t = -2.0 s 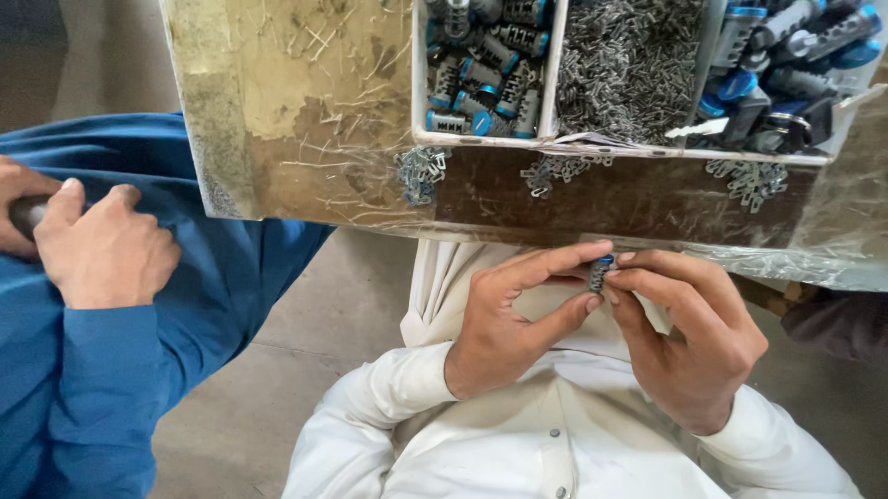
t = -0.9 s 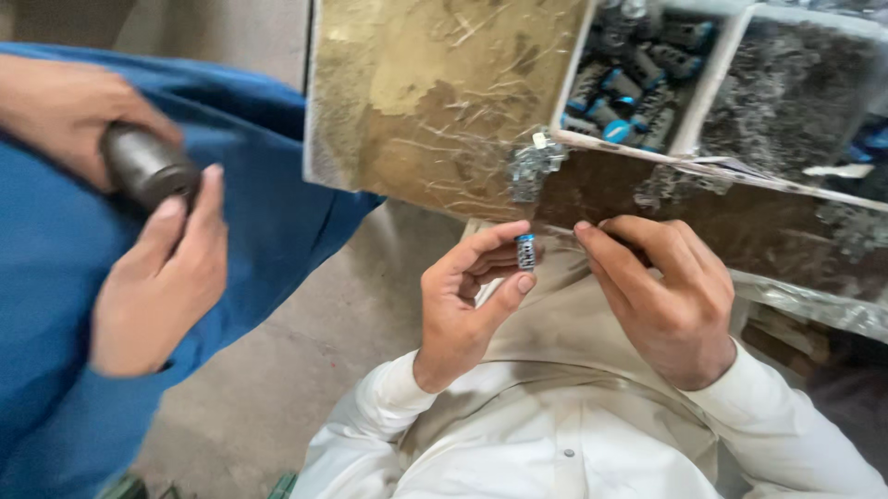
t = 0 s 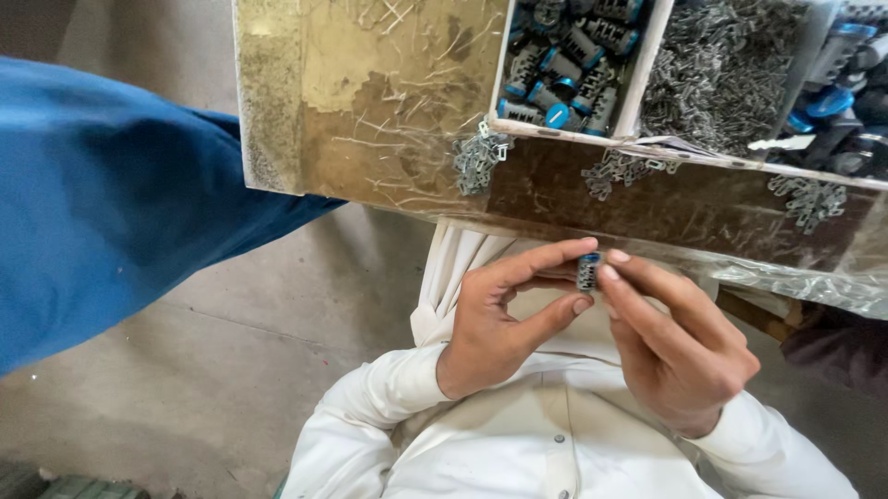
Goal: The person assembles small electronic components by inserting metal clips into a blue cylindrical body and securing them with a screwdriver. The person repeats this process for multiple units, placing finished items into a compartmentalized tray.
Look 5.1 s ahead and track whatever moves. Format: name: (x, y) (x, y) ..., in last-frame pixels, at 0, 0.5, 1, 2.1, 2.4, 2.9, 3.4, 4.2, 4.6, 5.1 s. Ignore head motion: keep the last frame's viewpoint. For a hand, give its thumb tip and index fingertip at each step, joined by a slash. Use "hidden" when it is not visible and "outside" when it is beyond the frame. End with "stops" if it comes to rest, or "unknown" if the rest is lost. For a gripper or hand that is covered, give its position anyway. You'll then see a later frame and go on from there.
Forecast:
grey lock cylinder with blue cap: (587, 272) (611, 276) (628, 279) (640, 285) (641, 287) (642, 288) (641, 289) (637, 289) (596, 270) (592, 271)
left hand: (584, 307)/(587, 244) (607, 311)/(610, 249) (623, 313)/(629, 252) (632, 316)/(642, 256) (628, 318)/(646, 255) (630, 320)/(646, 258) (628, 322)/(644, 259) (625, 320)/(642, 259) (591, 303)/(594, 240) (584, 304)/(589, 245)
right hand: (611, 294)/(609, 271) (765, 251)/(790, 218) (764, 244)/(800, 211) (657, 299)/(676, 290) (650, 301)/(672, 288) (652, 302)/(674, 288) (683, 313)/(698, 300) (646, 306)/(663, 289) (717, 292)/(726, 276) (624, 254)/(634, 239)

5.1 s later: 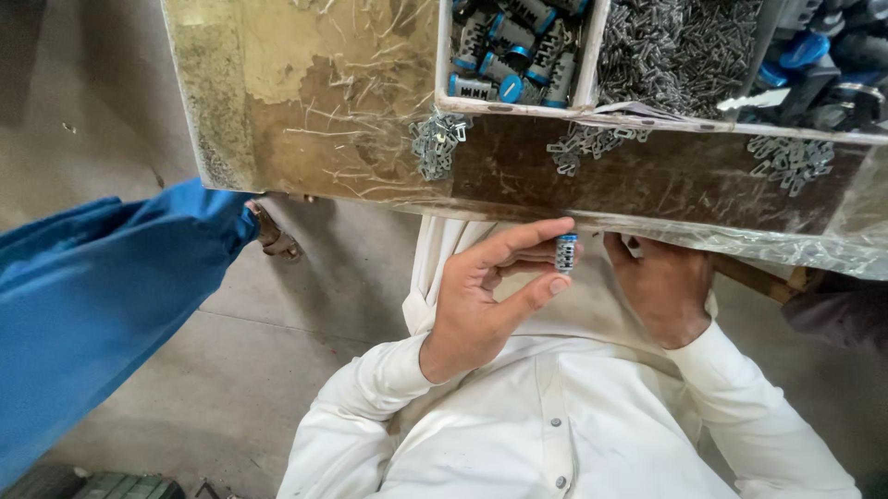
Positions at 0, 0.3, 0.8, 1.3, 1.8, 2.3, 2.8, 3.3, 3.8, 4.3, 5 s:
grey lock cylinder with blue cap: (566, 252) (569, 254) (581, 257) (608, 266) (611, 266) (615, 265) (614, 265) (615, 265) (584, 260) (459, 226) (486, 226)
left hand: (559, 287)/(562, 227) (563, 287)/(565, 227) (574, 289)/(577, 228) (595, 300)/(610, 238) (602, 301)/(610, 240) (607, 298)/(615, 239) (610, 296)/(616, 235) (610, 299)/(620, 236) (578, 293)/(583, 232) (469, 254)/(451, 198) (492, 256)/(478, 196)
right hand: (608, 232)/(617, 216) (585, 229)/(595, 205) (609, 276)/(629, 246) (612, 275)/(636, 236) (754, 222)/(782, 187) (711, 233)/(733, 222) (649, 276)/(662, 264) (642, 279)/(650, 259) (640, 269)/(637, 251) (496, 195)/(463, 150) (524, 222)/(520, 203)

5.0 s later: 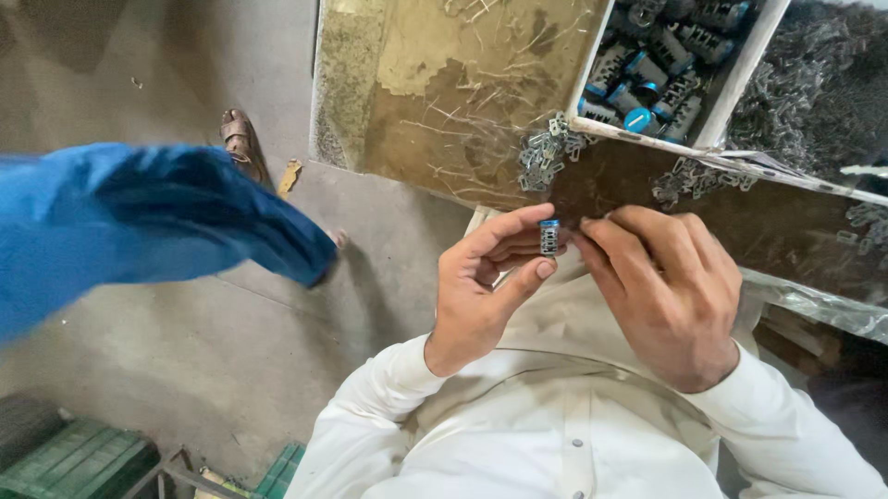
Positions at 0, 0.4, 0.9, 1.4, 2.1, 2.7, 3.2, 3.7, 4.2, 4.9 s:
grey lock cylinder with blue cap: (549, 238) (599, 264) (621, 266) (638, 295) (621, 299) (703, 207) hidden hidden hidden hidden
grey lock cylinder with blue cap: hidden hidden hidden hidden hidden hidden hidden (700, 228) (702, 273) (641, 279)
bunch of black-headed keys: (871, 175) (871, 175) (871, 175) (871, 175) (701, 305) (745, 249) hidden hidden hidden hidden
left hand: (551, 268)/(546, 208) (594, 298)/(596, 235) (613, 296)/(620, 235) (619, 311)/(630, 275) (613, 319)/(618, 288) (609, 201)/(618, 160) outside (676, 243)/(693, 198) (680, 307)/(716, 239) (625, 313)/(672, 245)
right hand: (591, 240)/(597, 221) (621, 268)/(640, 251) (641, 282)/(645, 264) (652, 298)/(679, 256) (725, 301)/(734, 279) (624, 345)/(615, 321) (738, 269)/(728, 241) (705, 296)/(746, 258) (720, 261)/(738, 238) (654, 274)/(680, 270)

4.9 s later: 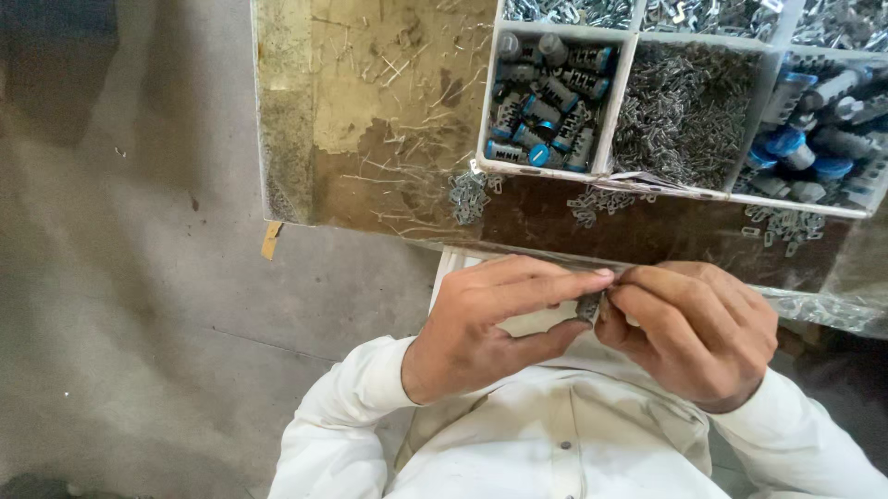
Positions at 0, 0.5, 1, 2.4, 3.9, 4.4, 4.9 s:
grey lock cylinder with blue cap: (591, 302) (532, 220) (712, 62) (711, 102) (710, 99) (709, 114) (706, 116)
left hand: (579, 336)/(606, 273) (535, 249)/(525, 181) (701, 84)/outside (683, 146)/(732, 69) (680, 141)/(737, 62) (681, 138)/(753, 61) (678, 159)/(735, 70)
right hand: (608, 293)/(628, 289) (649, 156)/(649, 129) (726, 149)/(736, 103) (714, 160)/(745, 150) (729, 183)/(746, 167) (736, 190)/(762, 177) (735, 194)/(749, 185)

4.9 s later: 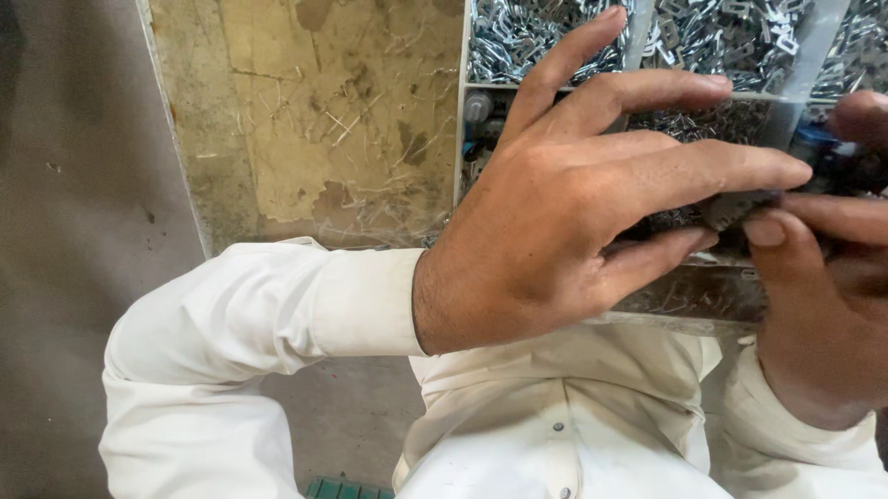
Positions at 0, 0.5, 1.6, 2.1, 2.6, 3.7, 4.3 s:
grey lock cylinder with blue cap: (735, 207) (754, 197) (740, 196) (749, 200) (735, 206) (660, 439) (624, 396)
left hand: (696, 242)/(782, 168) (706, 240)/(784, 172) (702, 238)/(770, 161) (698, 239)/(776, 163) (702, 239)/(782, 160) (657, 469)/(667, 413) (622, 424)/(632, 372)
right hand: (754, 229)/(771, 218) (722, 218)/(755, 217) (746, 221)/(764, 223) (716, 205)/(750, 204) (764, 229)/(773, 231) outside outside

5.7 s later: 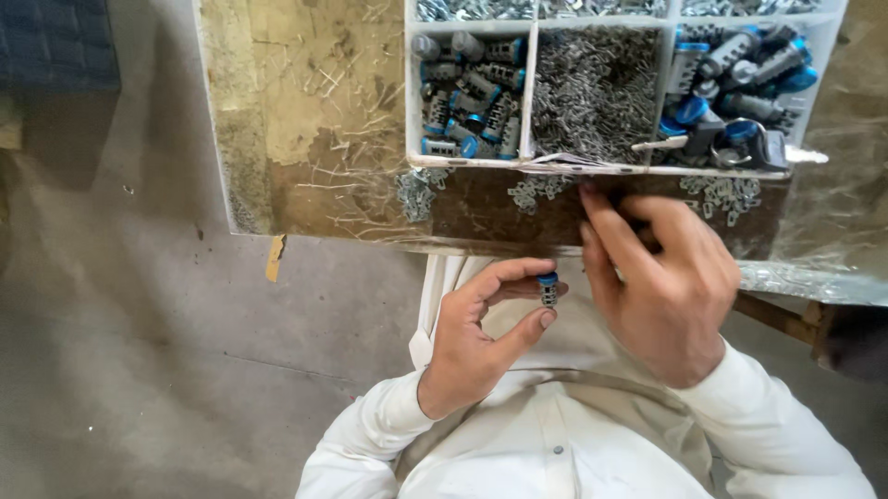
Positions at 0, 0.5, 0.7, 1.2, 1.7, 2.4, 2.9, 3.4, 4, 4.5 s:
grey lock cylinder with blue cap: (548, 290) (544, 286) (549, 287) (566, 285) (578, 297) (554, 286) (555, 282) (573, 293) (577, 294) (588, 295)
small flat metal clip: hidden (596, 217) (596, 217) (596, 217) (596, 217) (595, 251) hidden hidden hidden hidden
left hand: (550, 319)/(546, 266) (546, 314)/(544, 263) (548, 315)/(548, 264) (565, 315)/(563, 260) (570, 326)/(579, 267) (555, 316)/(553, 261) (560, 314)/(553, 257) (573, 325)/(569, 266) (576, 326)/(576, 267) (584, 326)/(588, 270)
right hand: (593, 231)/(590, 197) (629, 230)/(629, 194) (630, 255)/(631, 223) (597, 297)/(602, 281) (600, 302)/(611, 289) (608, 267)/(611, 246) (607, 270)/(611, 254) (598, 291)/(602, 272) (597, 302)/(594, 283) (680, 267)/(688, 241)

